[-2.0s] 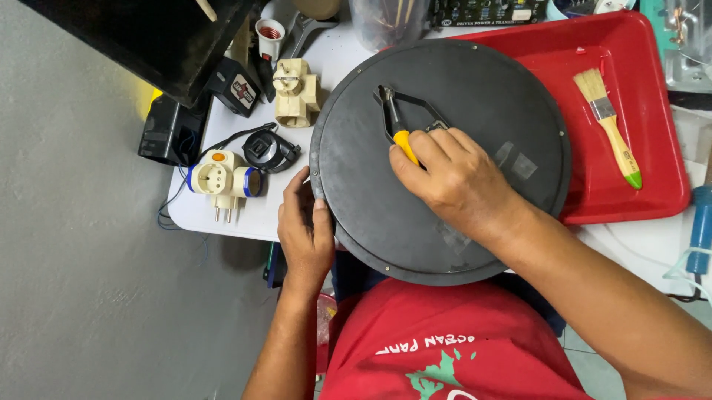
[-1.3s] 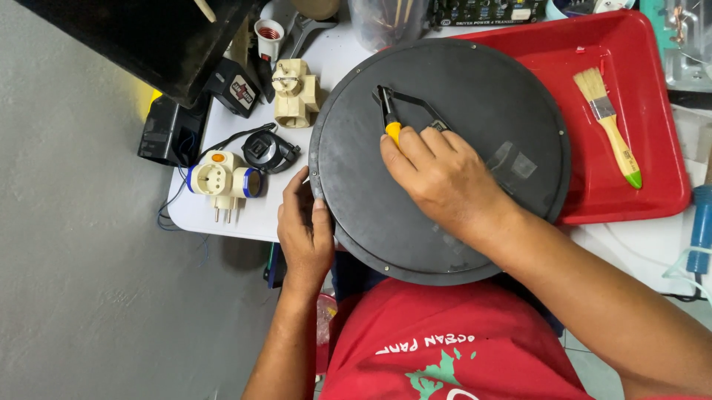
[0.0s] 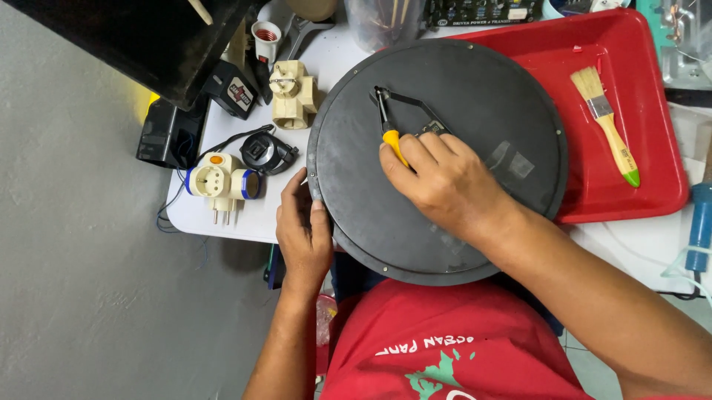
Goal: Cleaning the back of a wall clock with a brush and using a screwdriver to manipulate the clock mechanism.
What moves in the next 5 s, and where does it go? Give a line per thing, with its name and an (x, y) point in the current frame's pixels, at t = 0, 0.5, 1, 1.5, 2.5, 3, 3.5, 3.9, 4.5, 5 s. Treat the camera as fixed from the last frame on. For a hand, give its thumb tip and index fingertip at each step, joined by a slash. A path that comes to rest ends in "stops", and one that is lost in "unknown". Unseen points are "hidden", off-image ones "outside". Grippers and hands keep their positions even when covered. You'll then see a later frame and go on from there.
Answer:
yellow-handled screwdriver: (390, 136) (401, 123) (402, 120) (406, 119) (415, 113) (416, 111) (417, 114) (415, 110) (416, 101) (389, 125)
left hand: (317, 202)/(305, 169) (317, 202)/(305, 168) (317, 202)/(305, 169) (317, 202)/(305, 170) (318, 201)/(306, 170) (317, 202)/(306, 169) (315, 205)/(298, 172) (446, 325)/(449, 337) (588, 329)/(605, 343) (575, 317)/(587, 326)
right hand: (395, 155)/(384, 150) (406, 146)/(408, 132) (416, 146)/(401, 129) (411, 145)/(404, 128) (420, 133)/(422, 112) (432, 136)/(416, 115) (423, 129)/(418, 93) (435, 135)/(418, 105) (438, 118)/(442, 87) (394, 163)/(383, 138)

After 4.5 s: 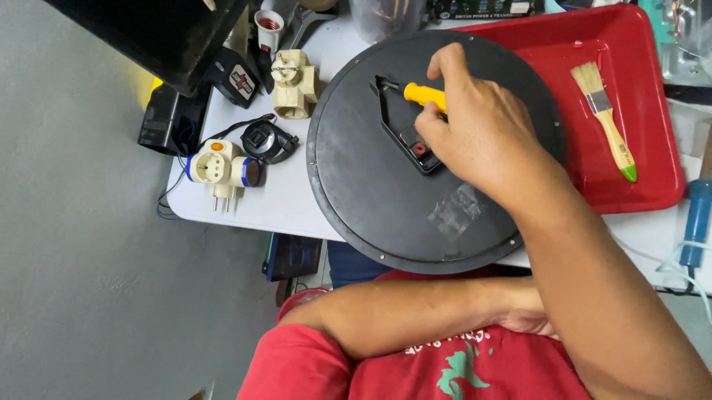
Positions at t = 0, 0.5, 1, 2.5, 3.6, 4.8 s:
yellow-handled screwdriver: (415, 93) (388, 117) (394, 109) (405, 100) (405, 105) (405, 115)
left hand: (581, 325)/(598, 339) (569, 313)/(581, 323) (497, 293)/(508, 299) (551, 329)/(558, 321) (406, 167)/(402, 138) (404, 163)/(403, 114)
right hand: (436, 111)/(441, 79) (392, 154)/(382, 129) (386, 145)/(376, 126) (409, 141)/(400, 118) (423, 134)/(423, 111) (417, 146)/(416, 120)

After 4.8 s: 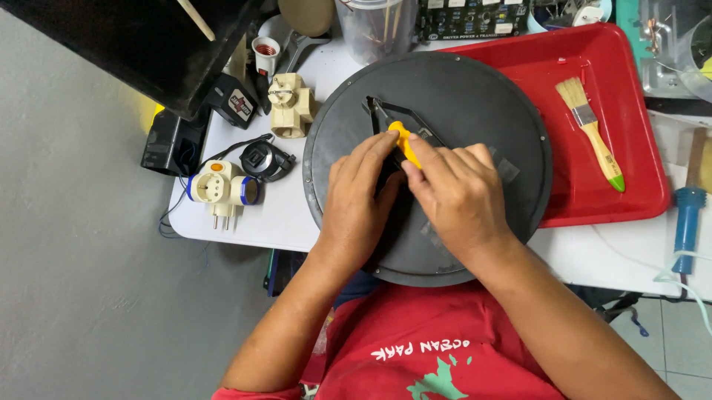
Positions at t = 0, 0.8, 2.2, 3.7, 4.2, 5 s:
yellow-handled screwdriver: (398, 131) (474, 130) (518, 59) (532, 58) (533, 56) (542, 54)
wooden paintbrush with green tip: (591, 131) (591, 131) (627, 109) (637, 97) stops
left hand: (399, 177)/(396, 131) (521, 180)/(507, 176) (508, 72)/(492, 59) (514, 64)/(517, 42) (490, 68)/(519, 40) (497, 60)/(525, 37)
right hand: (410, 160)/(408, 137) (517, 170)/(516, 143) (632, 131)/(638, 116) (641, 110)/(642, 99) stops

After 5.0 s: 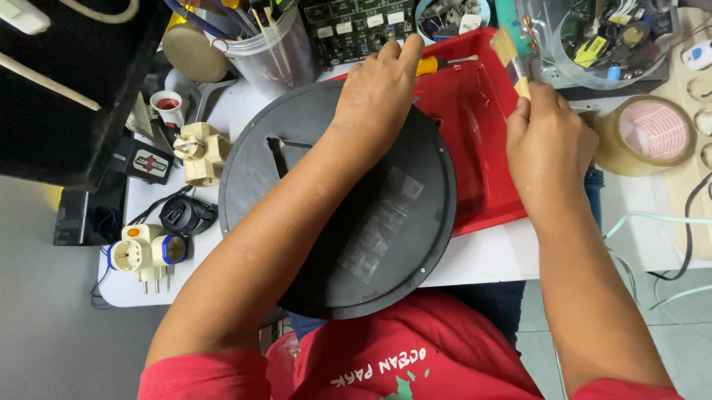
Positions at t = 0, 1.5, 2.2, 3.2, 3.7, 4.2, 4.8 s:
yellow-handled screwdriver: (429, 66) (433, 67) (433, 58) (353, 47) (279, 184) (390, 227) (326, 171)
wooden paintbrush with green tip: (523, 89) (521, 84) (534, 91) (540, 125) (525, 185) (509, 185) (509, 185)
left hand: (391, 77)/(409, 53) (426, 75)/(413, 71) (425, 67)/(410, 65) (349, 72)/(334, 71) (274, 211)/(295, 204) (413, 258)/(420, 232) (228, 248)/(225, 231)
right hand: (527, 105)/(531, 93) (526, 101)/(528, 86) (542, 110)/(544, 94) (548, 153)/(550, 131) (542, 203)/(536, 184) (445, 267)/(462, 216) (349, 189)/(337, 166)

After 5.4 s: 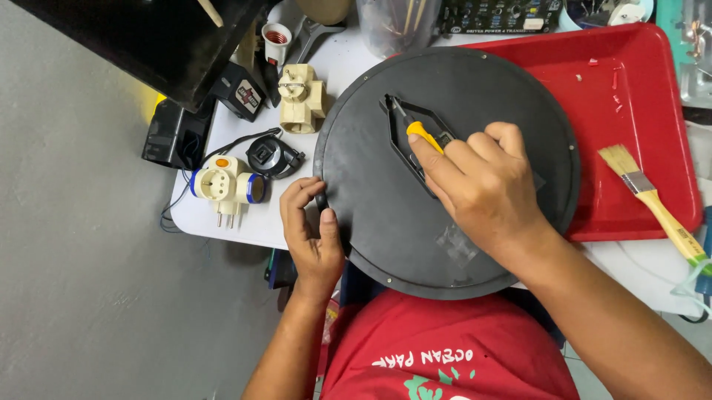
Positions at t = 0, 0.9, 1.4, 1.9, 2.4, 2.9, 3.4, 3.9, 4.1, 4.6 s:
yellow-handled screwdriver: (417, 131) (418, 136) (422, 139) (417, 137) (418, 135) (418, 127) (427, 135) (419, 123) (411, 118) (437, 124)
left hand: (325, 213)/(321, 186) (324, 210)/(323, 188) (324, 210)/(329, 190) (325, 210)/(332, 192) stops
right hand: (433, 147)/(413, 141) (431, 156)/(411, 154) (432, 158)/(421, 149) (421, 159)/(413, 145) (425, 157)/(419, 139) (427, 147)/(421, 131) (432, 158)/(432, 141) (422, 136)/(425, 130) (415, 136)/(413, 128) (450, 143)/(443, 129)

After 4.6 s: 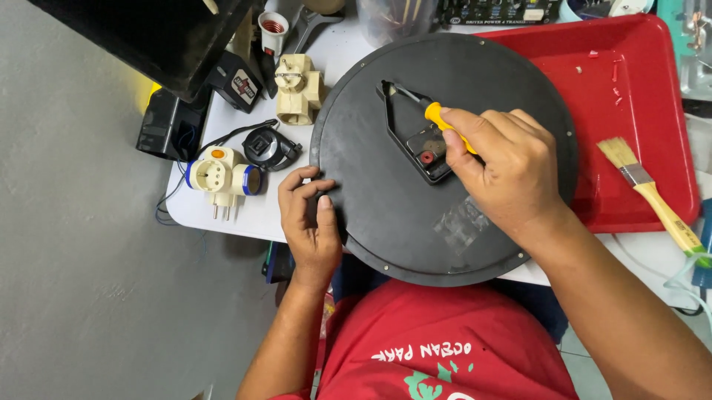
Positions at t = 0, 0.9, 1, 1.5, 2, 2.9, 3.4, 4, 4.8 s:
yellow-handled screwdriver: (435, 112) (429, 113) (432, 111) (431, 104) (429, 104) (427, 107) (425, 114) (423, 108) (416, 107)
right hand: (448, 131)/(441, 117) (449, 131)/(438, 114) (454, 124)/(440, 107) (456, 119)/(438, 93) (445, 121)/(443, 101) (445, 129)/(437, 94) (416, 136)/(415, 109) (431, 124)/(422, 108) (420, 125)/(416, 105)

